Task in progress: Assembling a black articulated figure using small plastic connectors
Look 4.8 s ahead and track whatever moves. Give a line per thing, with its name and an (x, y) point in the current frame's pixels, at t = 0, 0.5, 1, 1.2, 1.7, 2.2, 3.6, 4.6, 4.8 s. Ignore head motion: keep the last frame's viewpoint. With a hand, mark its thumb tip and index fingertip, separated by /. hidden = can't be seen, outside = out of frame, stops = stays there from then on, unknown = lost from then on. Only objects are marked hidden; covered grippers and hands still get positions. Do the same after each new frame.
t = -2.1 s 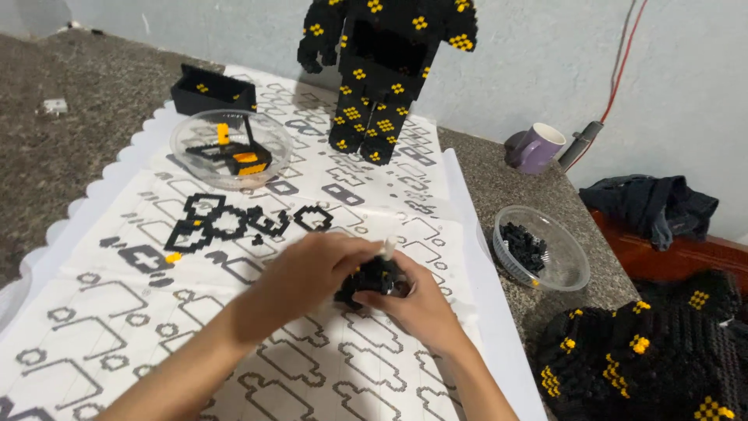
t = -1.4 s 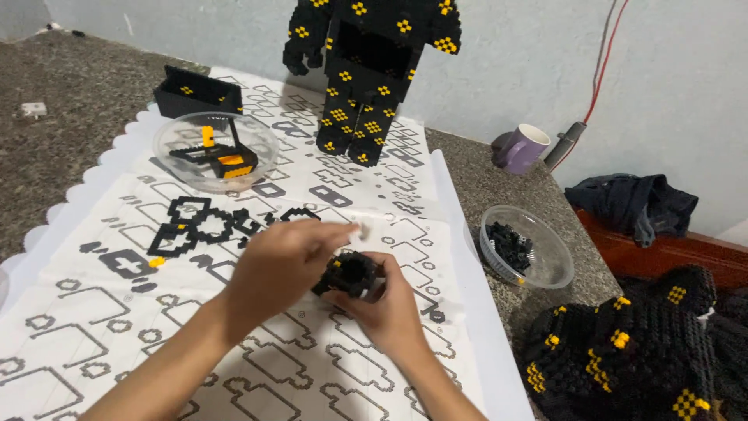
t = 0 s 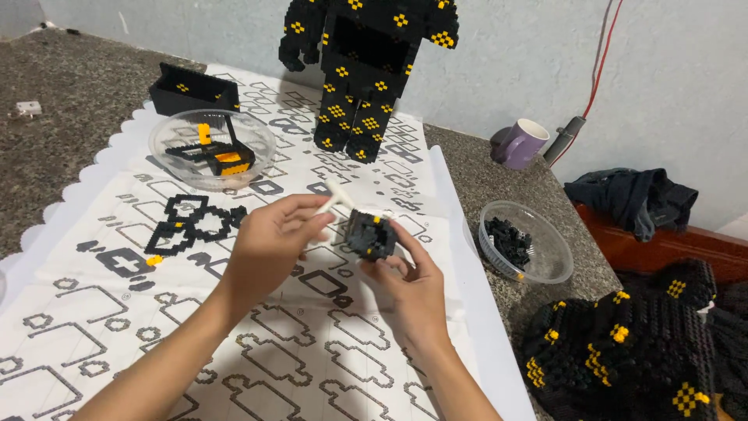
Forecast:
left hand: (330, 218)/(332, 204) (347, 245)/(354, 223) (339, 235)/(339, 229) (341, 236)/(340, 232) (343, 240)/(342, 232) (338, 240)/(339, 235) (346, 248)/(349, 236) (348, 245)/(362, 232) (348, 246)/(366, 240)
right hand: (372, 265)/(391, 222) (371, 262)/(397, 218) (349, 268)/(378, 223) (355, 263)/(375, 225) (361, 264)/(373, 233) (360, 265)/(379, 225) (351, 268)/(370, 235) (353, 262)/(363, 236) (350, 263)/(358, 240)

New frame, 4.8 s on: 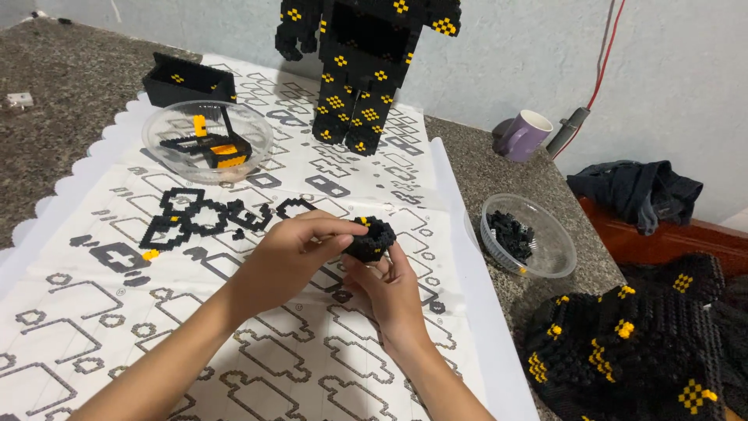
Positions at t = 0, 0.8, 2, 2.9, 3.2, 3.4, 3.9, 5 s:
black and yellow block assembly: (369, 239) (371, 245) (375, 252) (363, 276) (369, 260) (359, 257) (348, 273) (315, 274)
small curved black connector strip: hidden hidden hidden hidden (384, 235) (373, 230) (376, 241) (362, 246)
left hand: (347, 240)/(365, 233) (348, 237)/(352, 228) (332, 243)/(359, 235) (338, 248)/(356, 242) (347, 248)/(359, 234) (337, 238)/(350, 228) (345, 241)/(359, 239) (347, 248)/(352, 247)
right hand: (349, 257)/(357, 234) (355, 252)/(358, 241) (347, 264)/(373, 234) (341, 287)/(360, 248) (340, 271)/(367, 231) (334, 275)/(367, 237) (366, 255)/(354, 251) (358, 259)/(354, 257)

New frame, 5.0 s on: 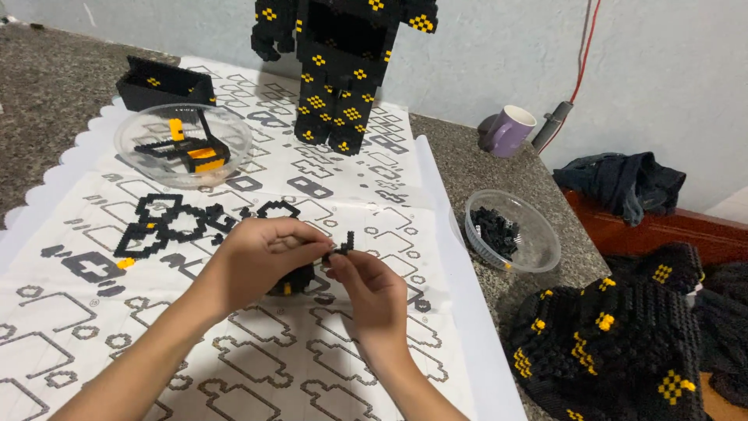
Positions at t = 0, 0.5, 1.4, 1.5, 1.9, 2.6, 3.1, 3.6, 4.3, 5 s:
left hand: (324, 251)/(330, 249) (322, 253)/(324, 254) (325, 245)/(324, 245) (327, 246)/(329, 240) (325, 249)/(328, 225) (323, 244)/(327, 231) (322, 249)/(327, 239) (326, 253)/(330, 244) (322, 240)/(326, 230) (321, 242)/(324, 234)
right hand: (337, 260)/(333, 259) (344, 257)/(341, 255) (333, 265)/(335, 250) (338, 264)/(339, 247) (350, 257)/(353, 244) (349, 259)/(354, 244) (346, 256)/(336, 265) (344, 256)/(335, 267) (340, 259)/(331, 255) (346, 257)/(343, 247)

